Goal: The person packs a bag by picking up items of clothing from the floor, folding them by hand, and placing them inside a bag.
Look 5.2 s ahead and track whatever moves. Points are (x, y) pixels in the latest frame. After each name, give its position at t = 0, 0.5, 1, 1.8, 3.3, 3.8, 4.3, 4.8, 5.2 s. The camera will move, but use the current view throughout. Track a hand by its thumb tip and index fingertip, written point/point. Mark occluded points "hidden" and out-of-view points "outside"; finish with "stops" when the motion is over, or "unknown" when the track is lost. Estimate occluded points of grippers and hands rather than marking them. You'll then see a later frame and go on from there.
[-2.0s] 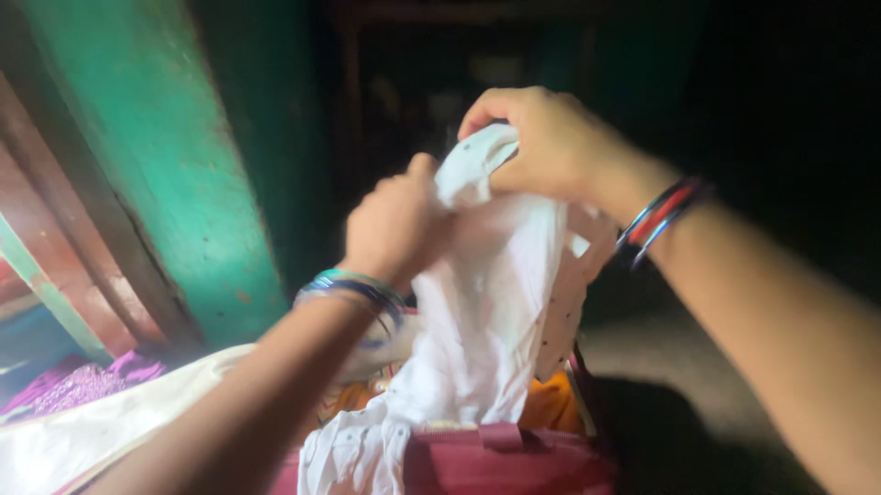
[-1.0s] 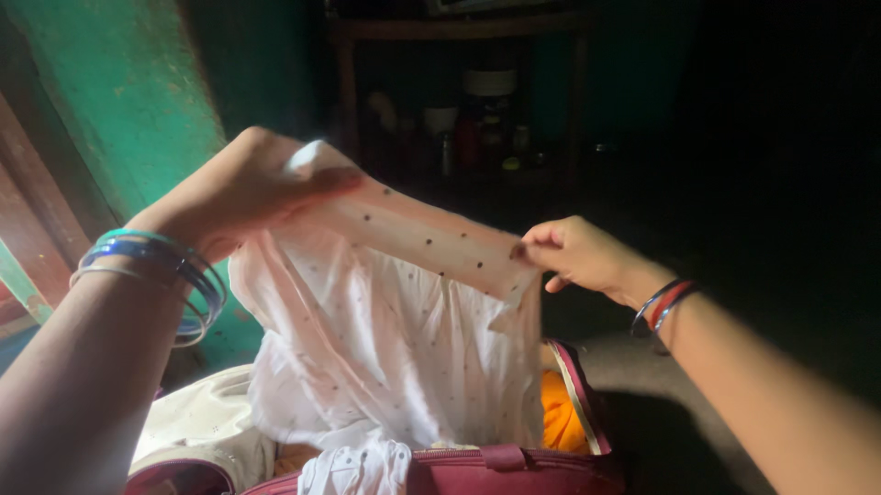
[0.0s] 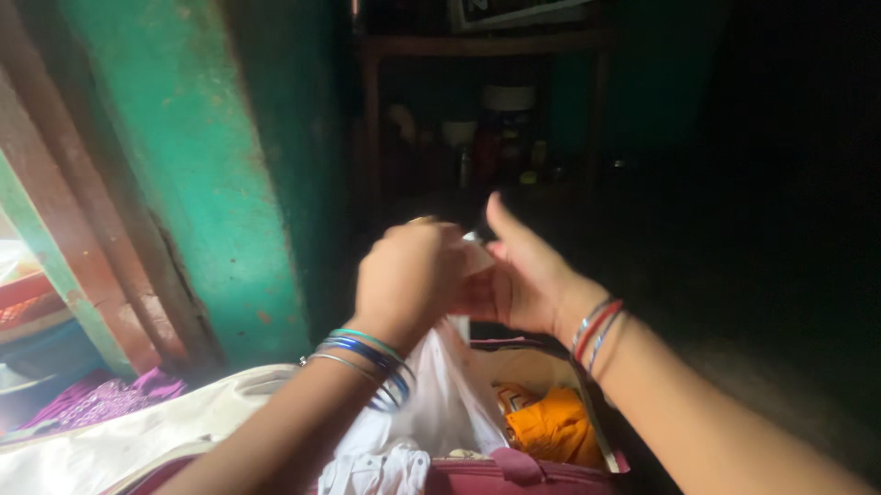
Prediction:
white polka-dot garment: (427, 378) (435, 254) (408, 264) (435, 203) (441, 427) (473, 461) (453, 486) outside (433, 489)
left hand: (452, 258)/(446, 258) (444, 294)/(406, 262) (363, 139)/(372, 124) (375, 179)/(380, 165) (437, 434)/(420, 434) outside/(461, 441) outside/(452, 488) outside outside/(441, 477)
right hand: (483, 221)/(453, 259) (523, 86)/(488, 93) (472, 296)/(524, 219) (500, 238)/(481, 225) (521, 441)/(523, 402) (495, 404)/(500, 379) outside/(447, 480) outside/(434, 467) outside/(443, 450)

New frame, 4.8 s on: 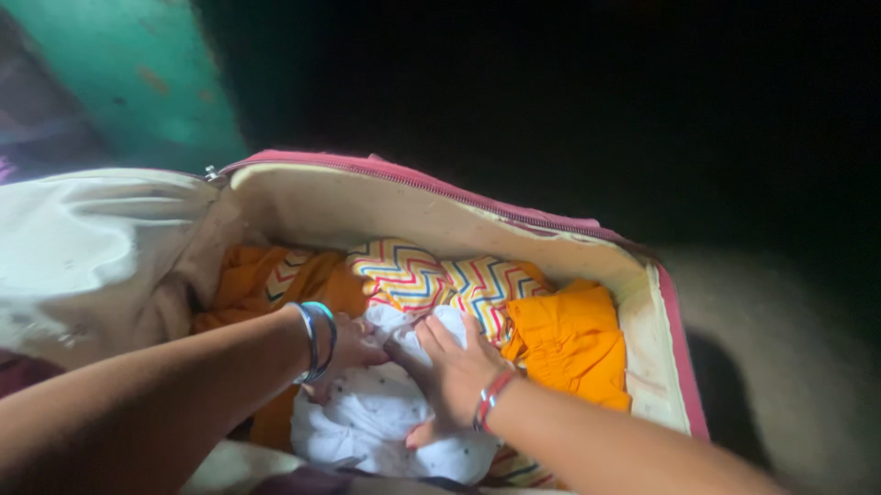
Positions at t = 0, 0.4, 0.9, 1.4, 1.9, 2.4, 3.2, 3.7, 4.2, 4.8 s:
white polka-dot garment: (385, 399) (384, 374) (273, 417) stops
cream-lined flap of maroon bag: (83, 247) (83, 247) (83, 247) (83, 247) outside outside outside outside outside outside
left hand: (316, 402)/(385, 363) (356, 376)/(405, 345) (254, 331)/(285, 306) outside outside outside outside outside outside outside
right hand: (414, 449)/(396, 345) (419, 410)/(412, 327) (301, 341)/(306, 291) outside (6, 360)/(7, 255) outside outside outside outside outside

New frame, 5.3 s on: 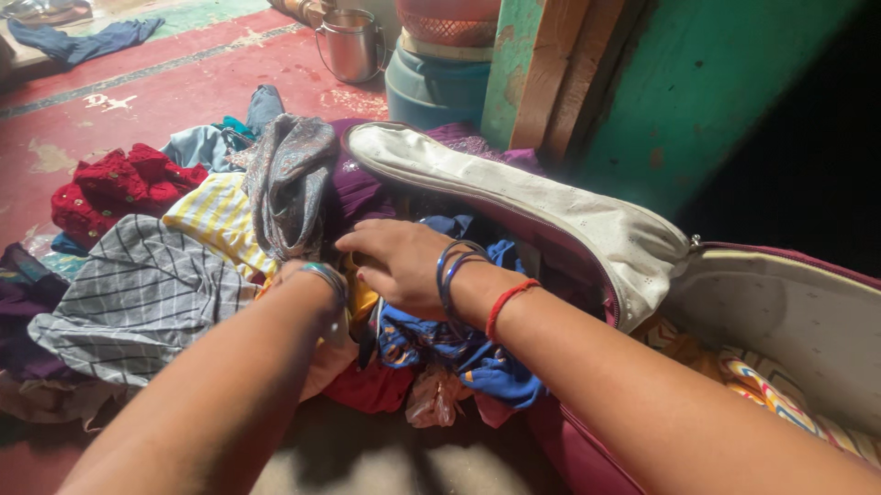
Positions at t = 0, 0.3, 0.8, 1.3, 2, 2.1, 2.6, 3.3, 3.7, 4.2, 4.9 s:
orange patterned garment: (268, 289) (300, 336) (387, 314) (878, 144) outside outside outside outside outside hidden outside
left hand: (361, 307)/(344, 297) (356, 280)/(345, 273) (447, 180)/(447, 175) outside outside/(663, 3) outside outside (604, 207)/(619, 137) (734, 106)/(673, 19) outside outside
right hand: (364, 277)/(343, 246) (424, 281)/(408, 251) (547, 251)/(526, 207) (761, 121)/(716, 86) outside (706, 144)/(806, 59) (680, 183)/(670, 112) (747, 92)/(685, 90) (751, 151)/(722, 90) (703, 300)/(649, 253) outside/(870, 58)

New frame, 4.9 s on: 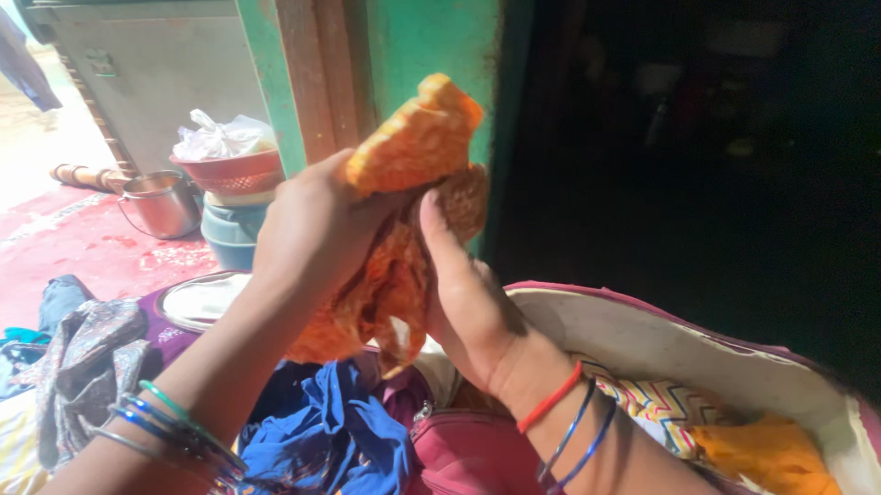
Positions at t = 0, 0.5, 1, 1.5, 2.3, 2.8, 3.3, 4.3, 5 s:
orange patterned garment: (399, 234) (552, 218) (633, 218) (575, 327) (545, 366) (530, 401) (534, 381) (512, 416) (512, 406)
left hand: (399, 196)/(372, 166) (589, 314)/(587, 245) (605, 253)/(556, 193) (538, 304)/(535, 288) (496, 355)/(484, 343) (495, 353)/(479, 315) (503, 402)/(507, 372) (498, 380)/(480, 359) (523, 393)/(511, 378)
right hand: (430, 208)/(376, 210) (587, 214)/(559, 225) (677, 219)/(647, 207) (623, 314)/(601, 315) (584, 371)/(577, 369) (550, 356)/(575, 331) (549, 422)/(547, 409) (534, 428)/(524, 393) (562, 481)/(538, 409)

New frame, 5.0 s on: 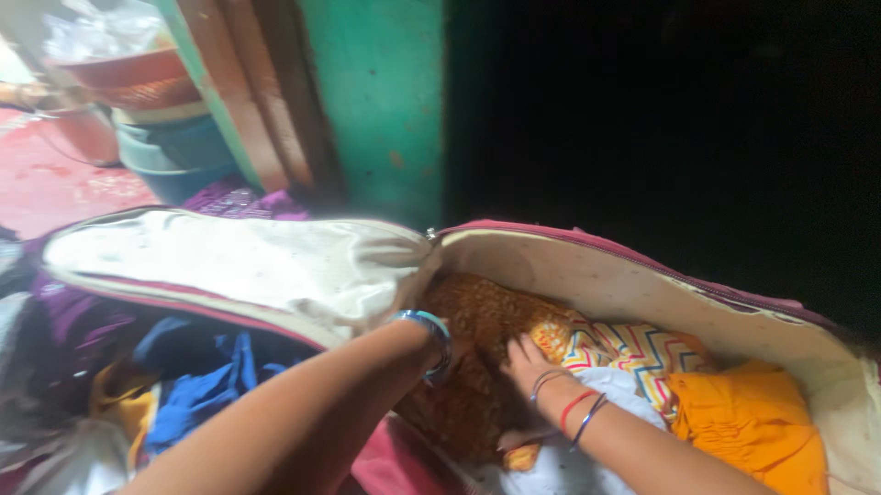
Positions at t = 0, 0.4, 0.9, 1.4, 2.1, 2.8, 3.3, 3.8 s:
orange patterned garment: (475, 357) (468, 332) (476, 318) (475, 310) stops
grey checked garment: hidden outside outside outside outside outside outside (120, 308)
left hand: (487, 346)/(477, 326) (427, 387)/(425, 372) (430, 391)/(434, 366) (415, 352)/(416, 345) (267, 287)/(280, 278) outside outside outside
right hand: (521, 440)/(504, 361) (464, 393)/(446, 362) (454, 390)/(451, 381) (455, 381)/(448, 368) (220, 327)/(217, 289) outside (9, 329)/outside outside

